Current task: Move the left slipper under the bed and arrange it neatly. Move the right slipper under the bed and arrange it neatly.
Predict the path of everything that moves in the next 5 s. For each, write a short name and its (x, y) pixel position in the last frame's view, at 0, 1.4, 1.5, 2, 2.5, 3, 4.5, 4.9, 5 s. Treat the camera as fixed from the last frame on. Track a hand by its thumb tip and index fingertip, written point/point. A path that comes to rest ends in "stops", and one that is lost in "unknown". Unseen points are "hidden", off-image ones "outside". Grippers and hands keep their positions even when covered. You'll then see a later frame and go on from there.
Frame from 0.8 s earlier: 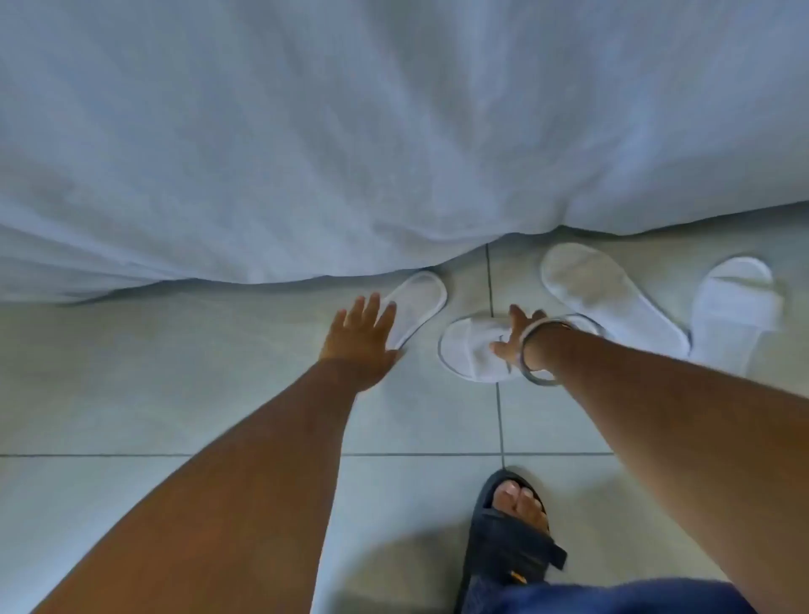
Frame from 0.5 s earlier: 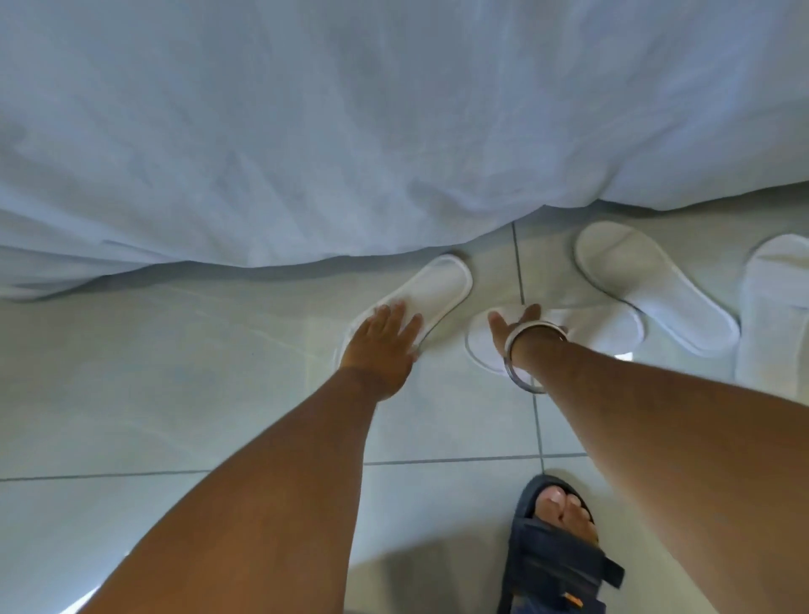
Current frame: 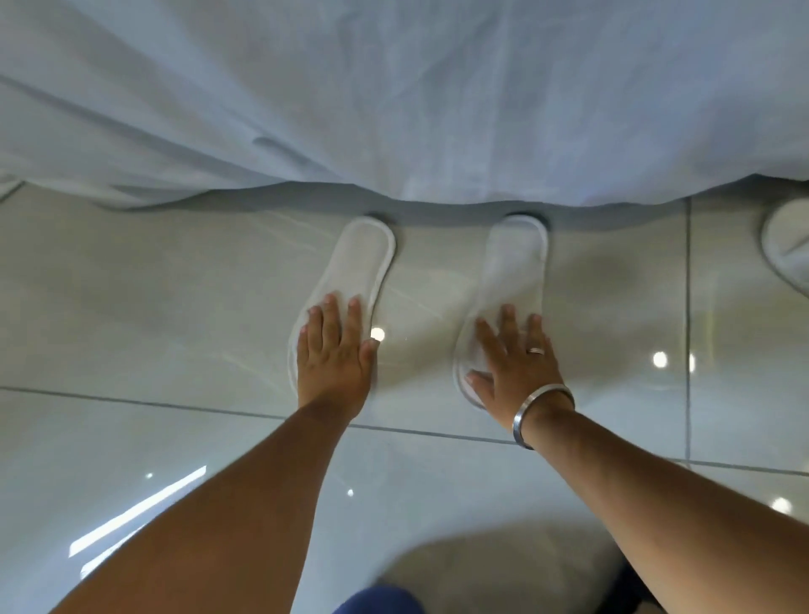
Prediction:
white slipper: (343, 304) (328, 328) (328, 329) (350, 326) (354, 330) (355, 335) hidden hidden hidden
white slipper: (506, 310) (397, 334) (397, 334) (416, 329) (423, 330) (420, 339) hidden hidden hidden
white slipper: (791, 248) hidden hidden hidden hidden hidden (775, 282) (773, 288) (795, 279)
left hand: (370, 340)/(350, 300) (334, 376)/(313, 316) (334, 382)/(315, 320) (359, 379)/(335, 319) (366, 385)/(343, 324) (364, 388)/(342, 326) outside outside/(802, 275) outside/(797, 280)
right hand: (470, 369)/(483, 316) (393, 396)/(401, 323) (392, 401)/(398, 327) (411, 399)/(416, 325) (420, 406)/(424, 331) (413, 409)/(420, 334) outside outside outside

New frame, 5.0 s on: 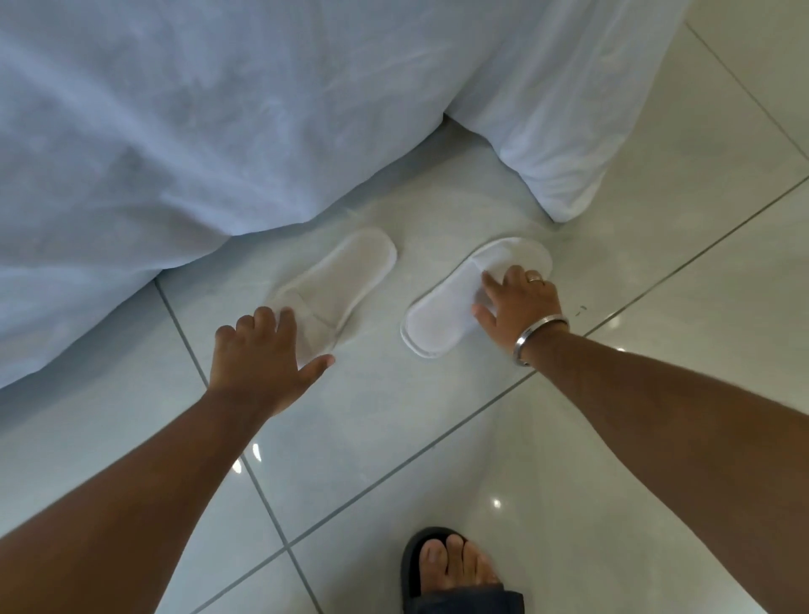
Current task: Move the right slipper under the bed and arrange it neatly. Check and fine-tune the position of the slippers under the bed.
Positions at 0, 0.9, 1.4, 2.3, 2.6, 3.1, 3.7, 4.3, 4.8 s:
white slipper: (331, 294) (303, 285) (363, 360) (379, 358) (380, 357) (394, 348) (397, 334) (390, 338) (291, 376)
white slipper: (474, 295) (420, 337) (448, 330) (443, 326) (444, 325) (446, 315) (453, 304) (450, 310) (322, 353)
left hand: (323, 360)/(278, 320) (326, 338)/(307, 294) (393, 435)/(368, 374) (424, 421)/(391, 342) (427, 420)/(387, 340) (442, 409)/(401, 331) (445, 391)/(404, 318) (444, 401)/(398, 317) outside
right hand: (476, 306)/(490, 271) (438, 406)/(431, 353) (473, 398)/(462, 345) (466, 392)/(459, 338) (464, 393)/(456, 338) (475, 382)/(463, 331) (477, 372)/(470, 323) (486, 377)/(479, 321) (150, 566)/(79, 499)

